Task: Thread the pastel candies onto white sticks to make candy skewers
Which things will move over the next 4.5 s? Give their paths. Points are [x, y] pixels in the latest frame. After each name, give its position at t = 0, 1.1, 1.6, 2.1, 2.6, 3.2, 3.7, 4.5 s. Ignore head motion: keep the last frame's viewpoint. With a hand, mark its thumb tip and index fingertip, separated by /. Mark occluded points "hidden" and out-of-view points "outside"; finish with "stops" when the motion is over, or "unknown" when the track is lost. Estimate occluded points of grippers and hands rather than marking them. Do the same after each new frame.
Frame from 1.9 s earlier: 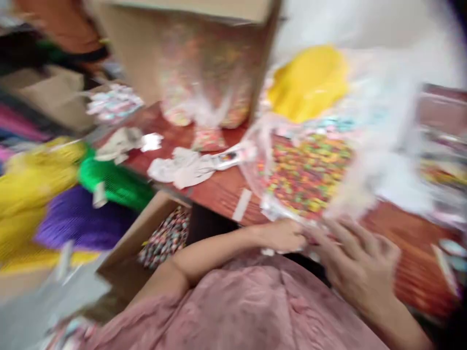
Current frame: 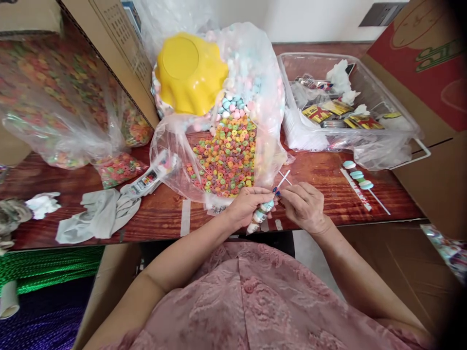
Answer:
wrapped pastel candy skewer: [263, 211] [227, 222] [221, 221] [231, 207] [224, 236] [219, 239] [242, 208] [149, 251]
gold twist tie: hidden [241, 207] [220, 200] [228, 201] [238, 220] [242, 243] hidden hidden
left hand: [281, 197]/[275, 199] [234, 202]/[236, 206] [229, 205]/[230, 210] [235, 207]/[238, 218] [241, 233]/[236, 233] [232, 250]/[235, 242] [247, 239]/[243, 241] [160, 269]/[170, 249]
right hand: [282, 196]/[274, 195] [251, 207]/[241, 203] [233, 206]/[220, 199] [236, 212]/[238, 212] [251, 228]/[240, 232] [244, 236]/[239, 237] [245, 203]/[245, 212] [175, 263]/[181, 271]

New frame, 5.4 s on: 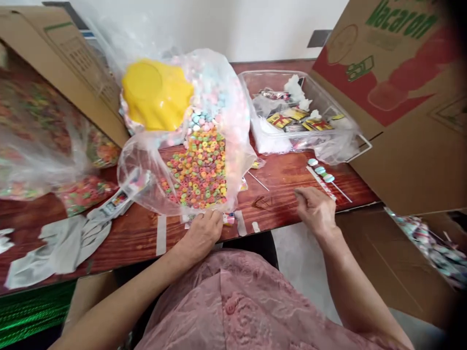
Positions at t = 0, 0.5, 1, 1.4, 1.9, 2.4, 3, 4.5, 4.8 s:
pastel candy skewer: [321, 171] [321, 170] [284, 189] [259, 209] [256, 217] [252, 222] [252, 224] [230, 233] [226, 234]
clear printed candy wrapper: [225, 219] [225, 219] [225, 219] [225, 219] [227, 219] [224, 221] [224, 230] [218, 232] [219, 234]
left hand: [216, 224]/[220, 220] [210, 219]/[220, 216] [211, 228]/[215, 227] [212, 228]/[211, 235] [214, 229]/[216, 230] [211, 226]/[215, 228] [213, 232]/[211, 235] [214, 233]/[219, 228] [227, 240]/[214, 239]
right hand: [299, 194]/[293, 193] [332, 182]/[332, 185] [305, 199]/[303, 194] [283, 215]/[279, 211] [277, 223]/[273, 220] [275, 228]/[271, 226] [273, 230]/[271, 228] [259, 231]/[251, 234] [256, 230]/[247, 233]

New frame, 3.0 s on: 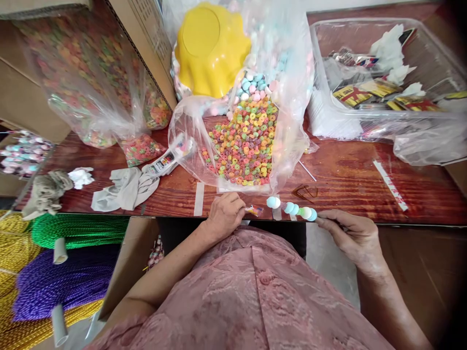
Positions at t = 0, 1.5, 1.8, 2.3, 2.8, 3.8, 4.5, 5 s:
pastel candy skewer: [292, 209] [268, 213] [265, 213] [256, 208] [253, 209] [248, 209] [245, 205] [239, 206]
clear printed candy wrapper: [251, 209] [246, 209] [246, 212] [216, 209] [216, 210] [243, 209] [243, 206] [240, 207]
left hand: [246, 208]/[243, 210] [248, 209]/[254, 205] [259, 219]/[247, 215] [270, 227]/[258, 211] [267, 220]/[277, 197] [244, 213]/[242, 212] [244, 217]/[242, 214] [247, 214]/[239, 213]
right hand: [316, 221]/[313, 218] [302, 218]/[293, 219] [303, 216]/[291, 216] [285, 205]/[279, 209] [271, 214]/[267, 219] [269, 212]/[266, 219] [270, 201]/[264, 208] [263, 205]/[257, 210]

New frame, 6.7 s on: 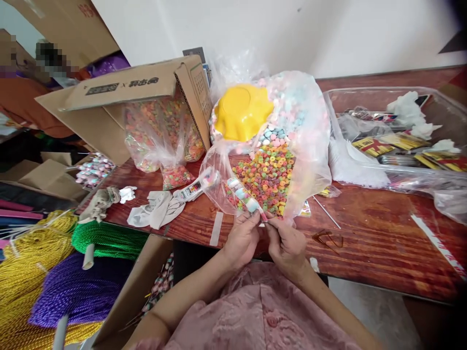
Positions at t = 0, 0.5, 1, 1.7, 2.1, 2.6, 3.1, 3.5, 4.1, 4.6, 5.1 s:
pastel candy skewer: [243, 195] [246, 195] [253, 199] [278, 261] [291, 258] [283, 247] [296, 246] [287, 226] [280, 221] [277, 216] [276, 220]
clear printed candy wrapper: [241, 193] [243, 192] [253, 196] [278, 262] [296, 262] [284, 247] [298, 246] [289, 225] [282, 219] [279, 214] [278, 219]
gold twist tie: hidden hidden hidden hidden hidden hidden hidden [332, 237] [341, 237] [263, 229] hidden
left hand: [262, 211]/[265, 212] [262, 214]/[266, 215] [255, 214]/[256, 228] [263, 264]/[263, 268] [269, 255]/[274, 253] [277, 250]/[267, 261] [275, 249]/[268, 261] [270, 239]/[266, 249] [267, 236]/[261, 248] [263, 233]/[264, 246] [255, 236]/[254, 245]
right hand: [270, 226]/[263, 221] [266, 228]/[255, 216] [263, 245]/[246, 236] [283, 264]/[286, 266] [289, 263]/[290, 267] [289, 249]/[282, 232] [309, 250]/[309, 239] [346, 244]/[338, 243] [353, 243]/[349, 249] [268, 239]/[259, 234] [264, 239]/[252, 234]

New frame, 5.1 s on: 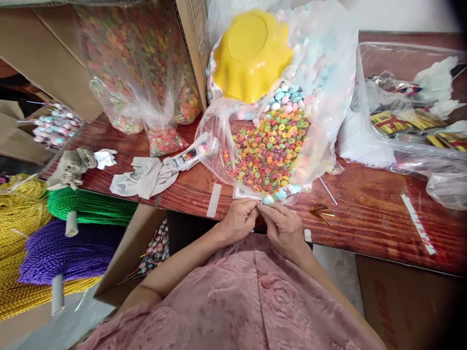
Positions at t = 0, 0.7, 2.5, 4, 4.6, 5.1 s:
pastel candy skewer: [280, 194] [276, 194] [315, 313] [259, 192] [168, 223] hidden
clear printed candy wrapper: [282, 193] [278, 193] [322, 322] [258, 192] [167, 224] hidden
left hand: [256, 209]/[254, 218] [258, 209]/[251, 220] [278, 271]/[269, 267] [268, 203]/[273, 191] [174, 227]/[179, 221] [176, 251]/[158, 260]

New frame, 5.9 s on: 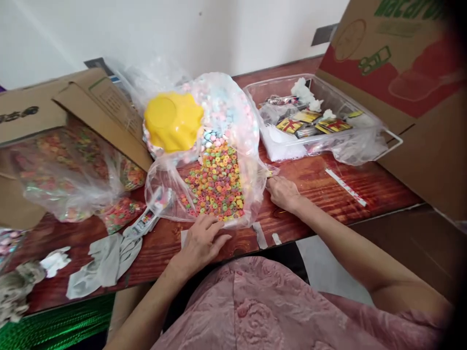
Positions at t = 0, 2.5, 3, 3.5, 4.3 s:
bunch of white sticks: hidden [290, 140] [293, 107] [350, 54] [360, 140]
right hand: [272, 188]/[270, 188] [277, 139]/[281, 135] [280, 111]/[282, 112] [316, 50]/[328, 72] [305, 159]/[299, 159]

